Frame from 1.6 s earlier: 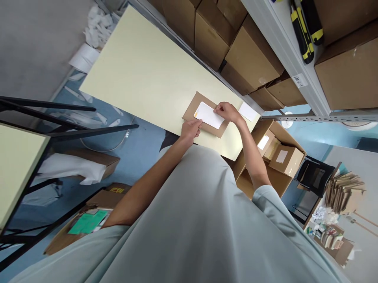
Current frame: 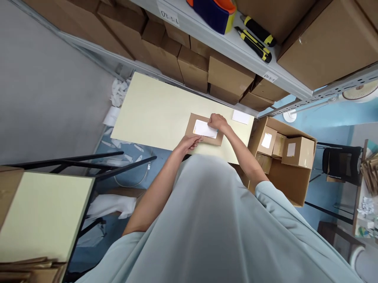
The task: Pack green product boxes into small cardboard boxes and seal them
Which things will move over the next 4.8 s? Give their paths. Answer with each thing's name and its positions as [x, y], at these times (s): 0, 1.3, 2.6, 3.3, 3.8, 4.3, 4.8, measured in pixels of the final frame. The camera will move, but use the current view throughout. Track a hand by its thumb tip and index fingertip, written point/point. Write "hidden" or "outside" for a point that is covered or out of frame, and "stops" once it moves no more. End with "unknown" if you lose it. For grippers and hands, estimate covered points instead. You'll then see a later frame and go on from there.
white shipping label: [206, 129] [202, 130] [209, 135] [258, 196] [280, 203] hidden hidden
small taped cardboard box: [205, 130] [205, 130] [206, 138] [247, 200] [272, 210] [276, 176] [257, 168]
left hand: [204, 135]/[201, 137] [198, 132]/[195, 120] [193, 149]/[192, 136] [236, 200]/[239, 180] [261, 216]/[260, 194] [270, 176]/[274, 164] [255, 168]/[256, 159]
right hand: [212, 123]/[210, 124] [206, 134]/[208, 124] [215, 151]/[222, 147] [256, 231]/[257, 212] [283, 233]/[279, 219] [281, 191]/[275, 187] [264, 175]/[256, 174]

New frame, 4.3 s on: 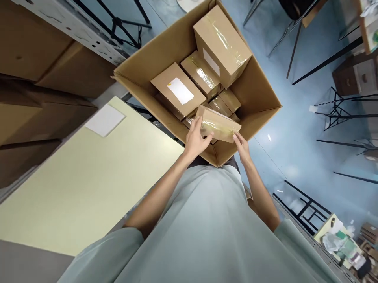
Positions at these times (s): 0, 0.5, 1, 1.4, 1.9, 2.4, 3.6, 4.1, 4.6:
small taped cardboard box: [218, 125] [216, 121] [205, 120] [204, 116] [206, 119] [206, 119] hidden hidden hidden
left hand: [211, 134]/[202, 116] [214, 122]/[206, 112] [207, 123]/[203, 116] [211, 127]/[208, 122] [213, 139]/[216, 135] [207, 190]/[206, 188] outside outside outside
right hand: [233, 136]/[232, 132] [226, 119]/[223, 125] [213, 120]/[210, 123] [213, 119]/[212, 122] [223, 132]/[221, 134] [202, 186]/[201, 178] outside outside outside

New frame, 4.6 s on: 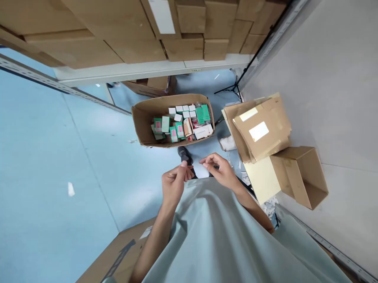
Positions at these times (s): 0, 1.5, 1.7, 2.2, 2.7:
green product box with pink bottle picture: [158, 126] [158, 126] [158, 126] [158, 126] [149, 126]
left hand: [187, 160]/[184, 182] [149, 114]/[154, 123] [147, 119]/[151, 124] [150, 137]/[151, 138] [153, 132]/[152, 133]
right hand: [203, 161]/[202, 165] [152, 118]/[153, 121] [149, 120]/[151, 122] [152, 126]/[151, 123] unknown

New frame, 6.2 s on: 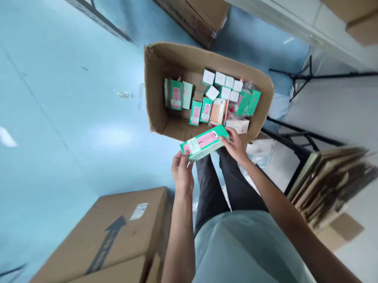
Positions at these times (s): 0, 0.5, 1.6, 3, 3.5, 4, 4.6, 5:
green product box with pink bottle picture: [204, 143] [293, 272] outside outside outside outside outside outside
left hand: [188, 151]/[186, 152] outside/[252, 273] outside outside outside outside outside outside
right hand: [219, 137]/[222, 129] outside/[317, 253] outside outside outside outside outside outside

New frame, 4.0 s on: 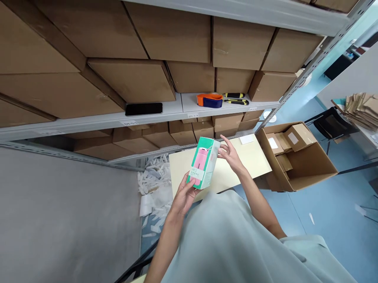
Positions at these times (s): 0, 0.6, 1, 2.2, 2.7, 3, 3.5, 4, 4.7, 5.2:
green product box with pink bottle picture: [204, 163] [191, 175] [187, 175] [187, 187] [195, 166] [193, 174] [185, 172] [182, 165] stops
left hand: [196, 178]/[195, 170] [182, 193]/[181, 181] [175, 194]/[178, 181] [178, 172]/[188, 175] [174, 175]/[176, 170] [179, 177]/[180, 171] [180, 186]/[177, 184] [177, 185]/[174, 181] outside outside
right hand: [216, 149]/[216, 137] [198, 160]/[198, 146] [187, 167]/[190, 151] [191, 203]/[184, 203] [208, 158]/[208, 160] [203, 175]/[201, 177] [186, 160]/[185, 161] unknown

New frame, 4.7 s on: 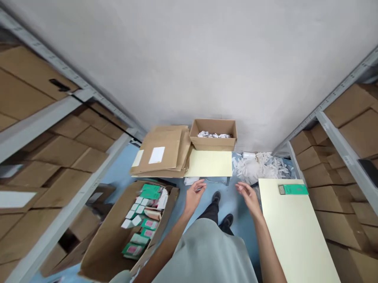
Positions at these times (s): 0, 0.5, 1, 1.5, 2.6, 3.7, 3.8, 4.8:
foldable cardboard box with white labels: [155, 155] [155, 155] [155, 155] [148, 160] [248, 193] [326, 259] [324, 253] [317, 226]
left hand: [207, 185]/[205, 181] [154, 170]/[158, 167] [127, 158]/[130, 156] unknown
right hand: [239, 187]/[237, 184] [143, 202]/[149, 198] [127, 174]/[136, 165] [156, 162]/[161, 164] [271, 252]/[283, 251] outside outside [329, 270]/[337, 264]

